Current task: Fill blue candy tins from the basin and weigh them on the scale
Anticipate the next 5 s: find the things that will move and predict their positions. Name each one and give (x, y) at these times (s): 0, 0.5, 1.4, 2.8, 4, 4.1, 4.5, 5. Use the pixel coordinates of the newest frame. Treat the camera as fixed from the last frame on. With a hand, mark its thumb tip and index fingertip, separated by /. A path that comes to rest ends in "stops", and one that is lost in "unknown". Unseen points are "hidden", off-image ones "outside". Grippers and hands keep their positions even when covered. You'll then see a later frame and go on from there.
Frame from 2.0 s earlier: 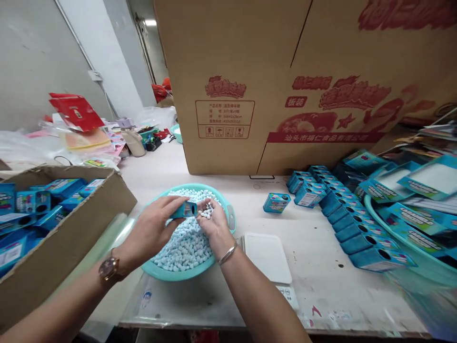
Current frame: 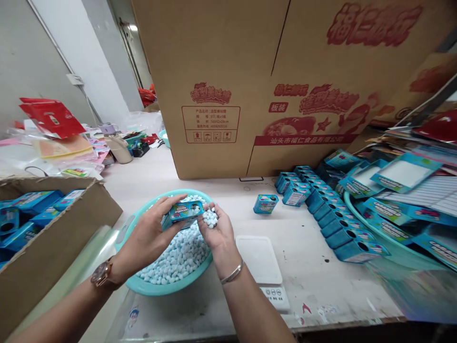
blue candy tin: (183, 212) (264, 244) (264, 240) (268, 246) (264, 247) (264, 247) (264, 247) (268, 244)
handful of pale blue candies: (210, 217) (320, 250) (305, 236) (288, 228) (323, 320) (327, 329) (328, 268) (290, 224)
left hand: (187, 218)/(188, 195) (262, 250)/(265, 228) (257, 264)/(244, 224) (275, 250)/(272, 237) outside unknown
right hand: (211, 203)/(214, 204) (318, 232)/(322, 236) (309, 218)/(306, 223) (293, 207)/(286, 214) unknown

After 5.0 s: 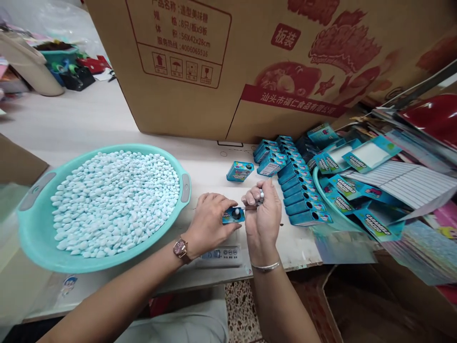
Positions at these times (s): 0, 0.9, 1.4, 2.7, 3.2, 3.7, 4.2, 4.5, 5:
blue candy tin: (232, 215) (226, 217) (226, 218) (236, 180) stops
handful of pale blue candies: (260, 198) (270, 202) (263, 207) hidden hidden hidden hidden hidden hidden
left hand: (238, 224)/(239, 207) (223, 228)/(224, 200) (223, 229)/(224, 203) (50, 141)/(8, 83) unknown
right hand: (272, 178)/(261, 187) (279, 183)/(268, 191) (258, 190)/(251, 198) unknown

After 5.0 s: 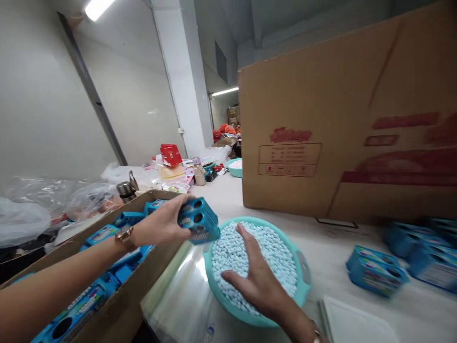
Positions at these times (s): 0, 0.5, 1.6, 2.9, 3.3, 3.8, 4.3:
blue candy tin: (196, 212) (231, 256) (241, 249) (238, 238) (240, 243) (242, 241) (240, 252)
blue candy tin: (201, 227) (233, 283) (240, 261) (236, 246) (238, 252) (239, 251) (240, 266)
left hand: (192, 231)/(199, 202) (243, 281)/(234, 256) (235, 270)/(237, 248) (245, 259)/(234, 235) (246, 259)/(234, 236) (246, 258)/(236, 238) (233, 273)/(235, 254)
right hand: (230, 269)/(240, 228) (258, 325)/(262, 262) (266, 248)/(267, 234) (245, 218)/(242, 225) (244, 219)/(242, 224) (243, 211)/(235, 222) (268, 253)/(270, 243)

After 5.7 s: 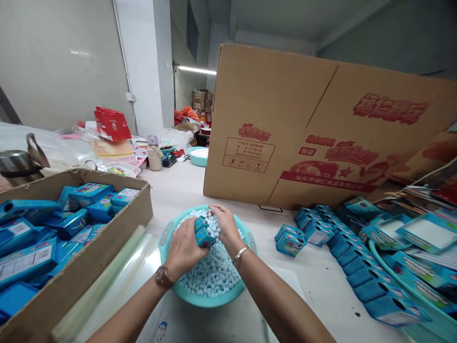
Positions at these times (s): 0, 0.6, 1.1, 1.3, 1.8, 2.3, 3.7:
blue candy tin: (206, 229) (205, 222) (206, 225) (209, 223) (210, 224) (210, 226) (287, 281)
blue candy tin: (202, 237) (202, 231) (204, 235) (206, 233) (208, 235) (209, 238) (284, 310)
left hand: (205, 242)/(199, 219) (210, 242)/(198, 219) (210, 242)/(202, 222) (210, 244)/(202, 225) (211, 245)/(206, 224) (216, 246)/(206, 227) (295, 331)/(270, 269)
right hand: (212, 205)/(210, 207) (209, 207)/(207, 208) (209, 210)/(208, 211) (211, 210)/(209, 212) (215, 209)/(212, 210) (211, 210)/(208, 212) (329, 257)/(319, 257)

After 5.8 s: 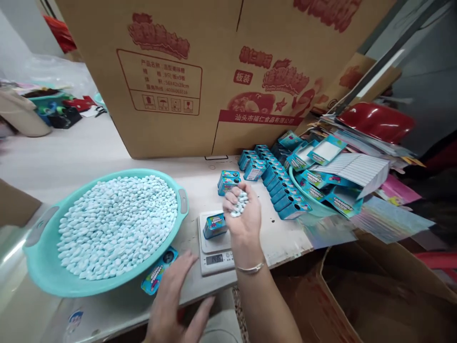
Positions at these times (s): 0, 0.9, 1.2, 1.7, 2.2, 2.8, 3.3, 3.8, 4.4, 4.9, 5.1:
blue candy tin: (216, 225) (223, 220) (223, 222) (222, 222) (222, 222) (222, 222) (222, 222) (222, 222) (222, 222) (234, 190) (233, 190)
handful of pale blue candies: (239, 203) (236, 203) (240, 200) (260, 217) (267, 224) (267, 227) (271, 229) (274, 232) (277, 235) (277, 232) (281, 238)
left hand: (202, 296)/(192, 262) (227, 224)/(226, 210) (228, 227)/(221, 206) (218, 222)/(220, 221) (217, 200)/(218, 194) (201, 195)/(204, 190) (207, 191)/(209, 190) (167, 198)/(165, 195) (220, 231)/(227, 218) (234, 191)/(242, 176) (235, 192)/(237, 168)
right hand: (242, 183)/(241, 187) (242, 185)/(236, 192) (244, 183)/(240, 190) (263, 201)/(268, 205) (269, 208)/(275, 210) (267, 216)/(271, 216) (269, 218)/(274, 219) (271, 221)/(276, 223) (275, 224)/(279, 227) (275, 222)/(279, 224) (278, 227)/(284, 228)

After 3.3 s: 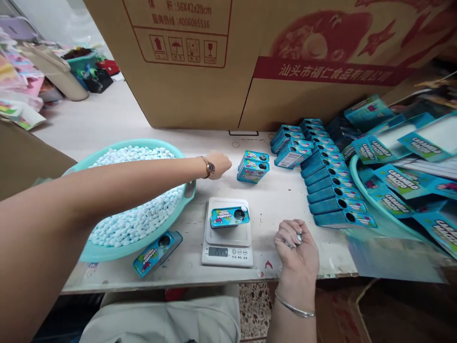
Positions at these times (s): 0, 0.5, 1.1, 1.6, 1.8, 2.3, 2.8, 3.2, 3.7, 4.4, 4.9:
blue candy tin: (230, 217) (230, 217) (231, 215) (256, 177) (254, 177) stops
blue candy tin: (157, 253) (157, 253) (157, 253) (157, 253) (157, 253) (148, 258) (216, 230) (234, 216) (234, 216) (237, 213) (232, 215)
handful of pale blue candies: (296, 239) (301, 248) (306, 252) (305, 244) (308, 254) (277, 251) (293, 261) (295, 254) (297, 226) (264, 206) (295, 210)
left hand: (221, 173)/(224, 172) (163, 177)/(164, 174) (224, 229)/(237, 215) (255, 180)/(271, 161) (254, 183)/(264, 149) (161, 261)/(180, 246) (220, 231)/(248, 232) (211, 227)/(267, 211) (194, 224)/(204, 177) (238, 229)/(245, 205) (234, 230)/(236, 191)
right hand: (297, 225)/(305, 226) (301, 232)/(308, 236) (305, 237)/(311, 242) (305, 230)/(311, 235) (309, 238)/(317, 242) (275, 234)/(282, 238) (291, 243)/(298, 249) (302, 240)/(305, 240) (303, 208)/(304, 212) (281, 181)/(270, 188) (304, 188)/(299, 194)

